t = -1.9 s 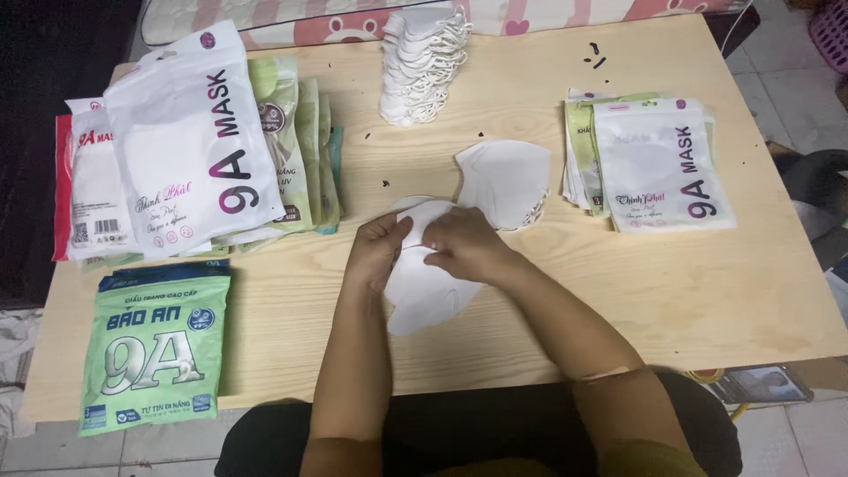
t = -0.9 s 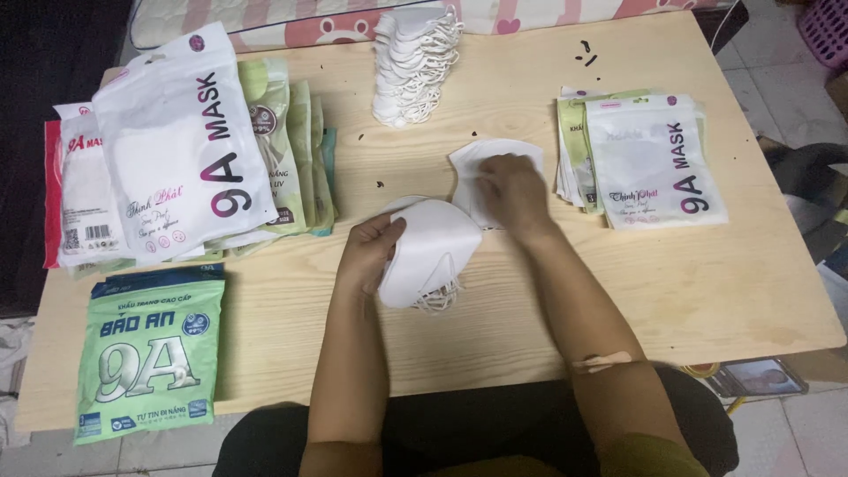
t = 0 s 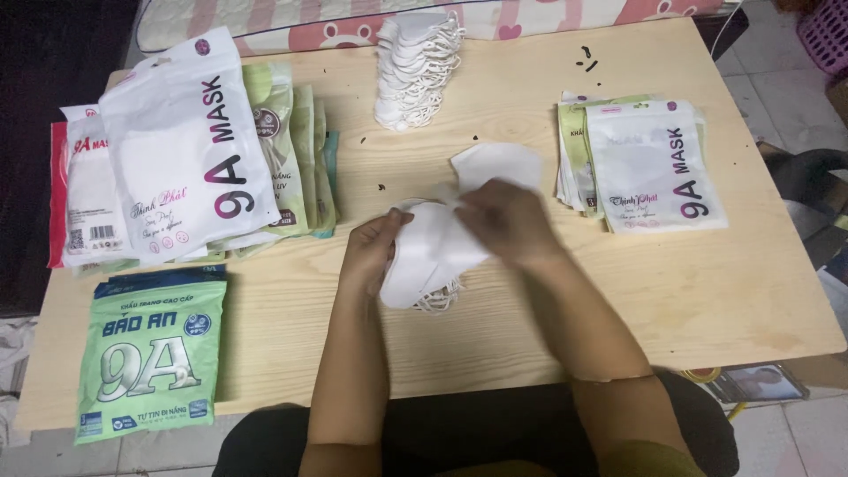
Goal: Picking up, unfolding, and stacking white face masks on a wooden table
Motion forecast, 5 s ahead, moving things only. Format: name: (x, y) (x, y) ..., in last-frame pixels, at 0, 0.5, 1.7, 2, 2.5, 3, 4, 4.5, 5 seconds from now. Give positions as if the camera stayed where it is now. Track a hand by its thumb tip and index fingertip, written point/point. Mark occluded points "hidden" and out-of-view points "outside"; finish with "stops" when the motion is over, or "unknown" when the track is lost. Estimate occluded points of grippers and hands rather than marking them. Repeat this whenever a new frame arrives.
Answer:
white face mask: (448, 241) (430, 251) hidden hidden hidden hidden hidden hidden hidden
white face mask: (498, 167) (498, 167) (494, 182) (515, 187) (438, 242) hidden hidden hidden hidden
white face mask: hidden hidden hidden hidden (498, 163) (483, 176) (517, 184) (501, 210) (431, 224)
left hand: (396, 218)/(408, 220) (407, 219)/(410, 224) (397, 217)/(400, 210) (388, 213)/(393, 206) (400, 213)/(408, 206) (382, 216)/(386, 209) (386, 214)/(393, 210) (384, 213)/(392, 210) (376, 212)/(385, 208)
right hand: (460, 210)/(458, 196) (446, 208)/(443, 197) (502, 165)/(509, 138) (527, 154)/(528, 143) (449, 203)/(451, 191) (489, 162)/(498, 151) (551, 139)/(567, 120) (513, 155)/(528, 149) (461, 182)/(469, 177)

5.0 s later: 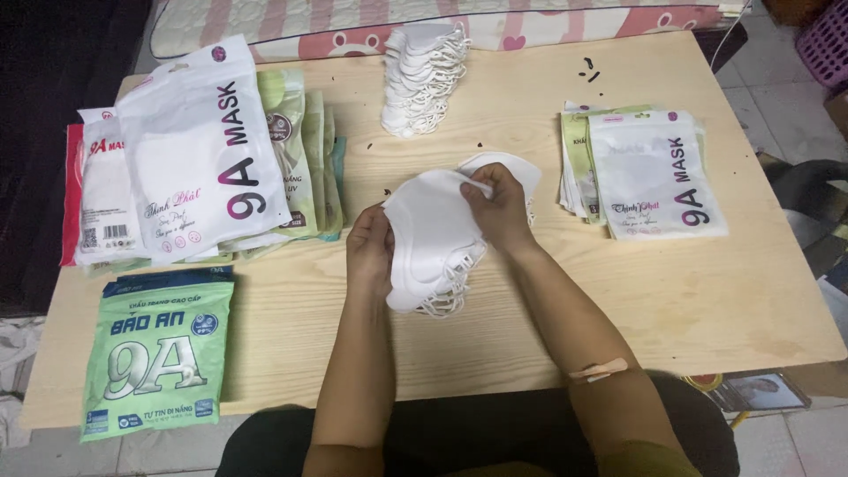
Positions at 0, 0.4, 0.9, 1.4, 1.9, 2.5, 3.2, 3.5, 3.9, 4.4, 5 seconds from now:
stack of white face masks: (429, 258) (430, 259) (431, 250) (430, 243) (435, 252) (432, 259) (433, 261) (437, 251) stops
white face mask: (510, 170) (510, 170) (510, 170) (510, 170) (501, 176) (465, 211) (464, 206) (455, 225) hidden hidden hidden
left hand: (381, 213)/(390, 210) (387, 210)/(396, 208) (389, 210)/(400, 207) (386, 216)/(386, 202) (407, 232)/(413, 217) (391, 214)/(408, 218) (406, 214)/(410, 232) (404, 211)/(415, 227) (409, 221)/(412, 228) (397, 219)/(405, 212) (400, 219)/(407, 211)
right hand: (464, 186)/(472, 181) (466, 181)/(476, 176) (457, 195)/(464, 187) (501, 186)/(529, 150) (515, 176)/(525, 162) (480, 183)/(491, 169) (483, 181)/(485, 176) (472, 194)/(473, 194) (505, 175)/(508, 170) (499, 195)/(533, 154) (521, 161)/(534, 129)

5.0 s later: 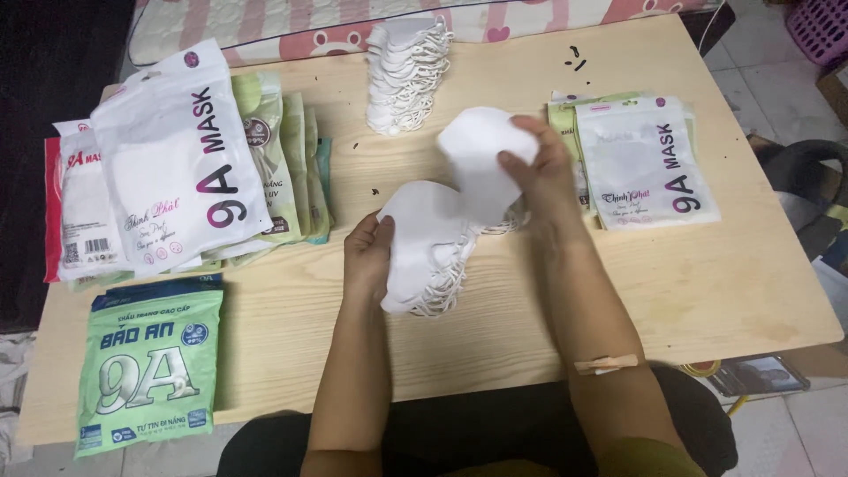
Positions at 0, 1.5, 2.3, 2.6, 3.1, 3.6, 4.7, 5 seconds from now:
stack of white face masks: (424, 246) (423, 246) (423, 256) (423, 246) (423, 258) (423, 247) (425, 251) (423, 265)
white face mask: hidden (479, 176) (440, 200) (426, 221) hidden hidden hidden hidden
white face mask: hidden hidden hidden (490, 161) (438, 205) (423, 234) hidden hidden
white face mask: hidden hidden hidden hidden hidden (489, 167) (500, 151) (447, 197)
right hand: (505, 155)/(516, 122) (497, 177)/(517, 140) (473, 179)/(481, 162) (454, 187)/(463, 179) (474, 180)/(483, 173) (448, 203)/(453, 197) (545, 137)/(550, 133) (474, 170)/(482, 142)

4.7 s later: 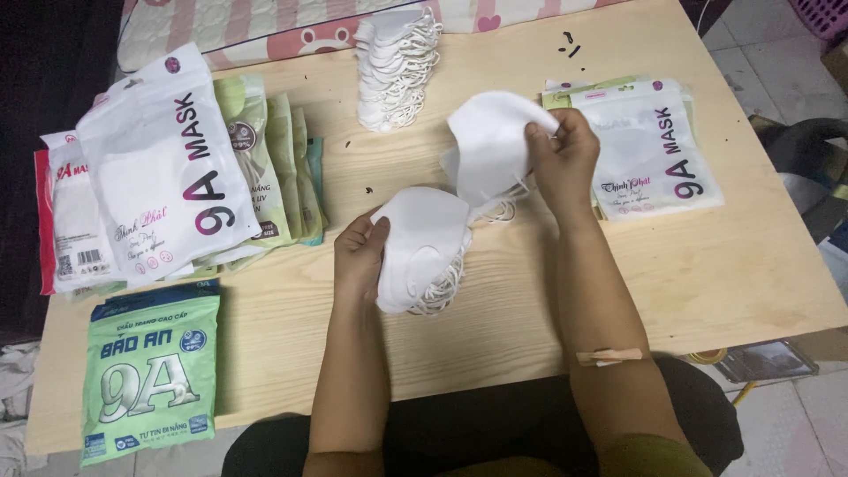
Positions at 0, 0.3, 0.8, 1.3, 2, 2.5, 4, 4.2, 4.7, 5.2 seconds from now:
white face mask: (493, 143) (440, 193) (422, 233) hidden hidden hidden hidden hidden hidden hidden
white face mask: hidden hidden (478, 163) (478, 163) (492, 141) (416, 236) hidden hidden hidden hidden
white face mask: hidden hidden hidden hidden hidden (482, 163) (468, 171) (470, 172) (472, 169) (510, 148)
left hand: (386, 215)/(388, 208) (387, 226)/(382, 204) (358, 207)/(385, 235) (387, 221)/(395, 218) (384, 216)/(390, 213) (361, 211)/(385, 206) (378, 211)/(392, 205) (377, 214)/(391, 207) stops
right hand: (538, 127)/(544, 122) (466, 164)/(473, 135) (449, 195)/(441, 189) (486, 182)/(506, 148) (514, 131)/(545, 85) (436, 214)/(422, 202) (493, 172)/(491, 165) (500, 153)/(503, 143) (491, 168)/(500, 151) (549, 123)/(566, 115)

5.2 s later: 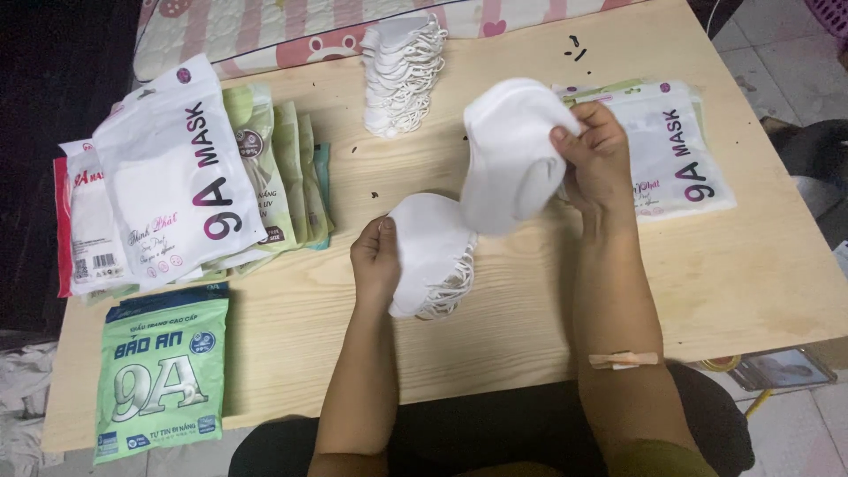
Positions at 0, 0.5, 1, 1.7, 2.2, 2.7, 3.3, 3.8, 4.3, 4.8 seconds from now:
stack of white face masks: (429, 253) (426, 262) (427, 248) (428, 248) (429, 253) (328, 279) (393, 263) (385, 223) (255, 246) (239, 262)
pile of white face masks: hidden hidden hidden hidden hidden (428, 248) (466, 206) (425, 161) (273, 120) (376, 113)
white face mask: (514, 152) (445, 226) (431, 238) hidden hidden hidden hidden hidden hidden hidden
left hand: (385, 219)/(400, 216) (375, 219)/(393, 212) (370, 214)/(391, 218) (369, 217)/(392, 225) (395, 224)/(401, 212) (319, 244)/(336, 226) (354, 224)/(375, 216) (330, 196)/(316, 167) (230, 248)/(224, 232) (219, 272)/(210, 259)
right hand: (553, 127)/(570, 119) (470, 185)/(473, 163) (453, 200)/(454, 184) (455, 200)/(461, 193) (435, 216)/(433, 177) (397, 302)/(373, 252) (438, 269)/(432, 218) (407, 231)/(404, 189) (270, 216)/(254, 166) (267, 188)/(274, 138)

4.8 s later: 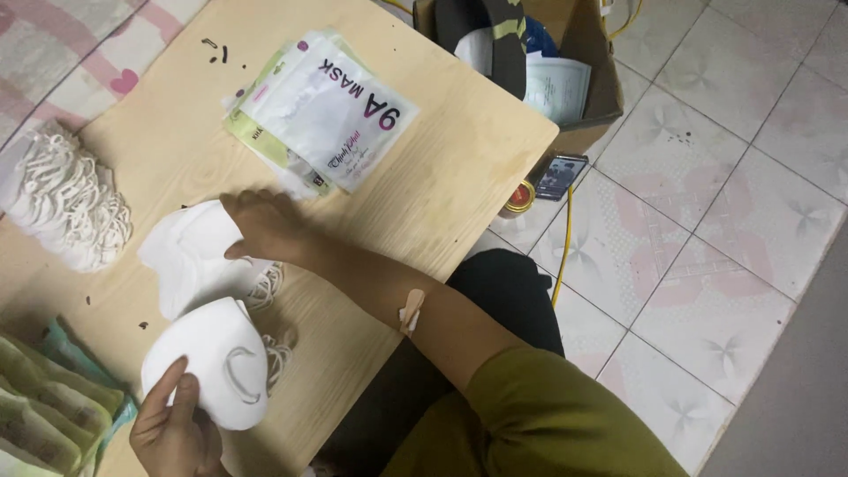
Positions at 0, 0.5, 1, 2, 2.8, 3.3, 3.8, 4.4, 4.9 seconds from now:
stack of white face masks: (212, 360) (247, 366) (368, 325) (392, 312) (393, 315) (395, 315) (390, 313) (375, 318) (388, 311)
white face mask: hidden hidden hidden (416, 224) (398, 308) hidden hidden hidden hidden
white face mask: hidden hidden hidden hidden (421, 215) (421, 215) (419, 219) (425, 280) (386, 312)
left hand: (191, 380)/(176, 364) (226, 372)/(219, 361) (308, 307)/(332, 301) (357, 296)/(366, 289) (361, 295)/(370, 289) (363, 298)/(372, 285) (356, 297)/(363, 287) (346, 295)/(356, 286) (346, 294)/(360, 288)
right hand: (227, 259)/(226, 201) (254, 239)/(244, 223) (369, 289)/(368, 276) (441, 200)/(443, 190) (394, 280)/(391, 273) (434, 223)/(454, 180) (453, 204)/(457, 195) (450, 220)/(455, 203) (403, 263)/(404, 252)

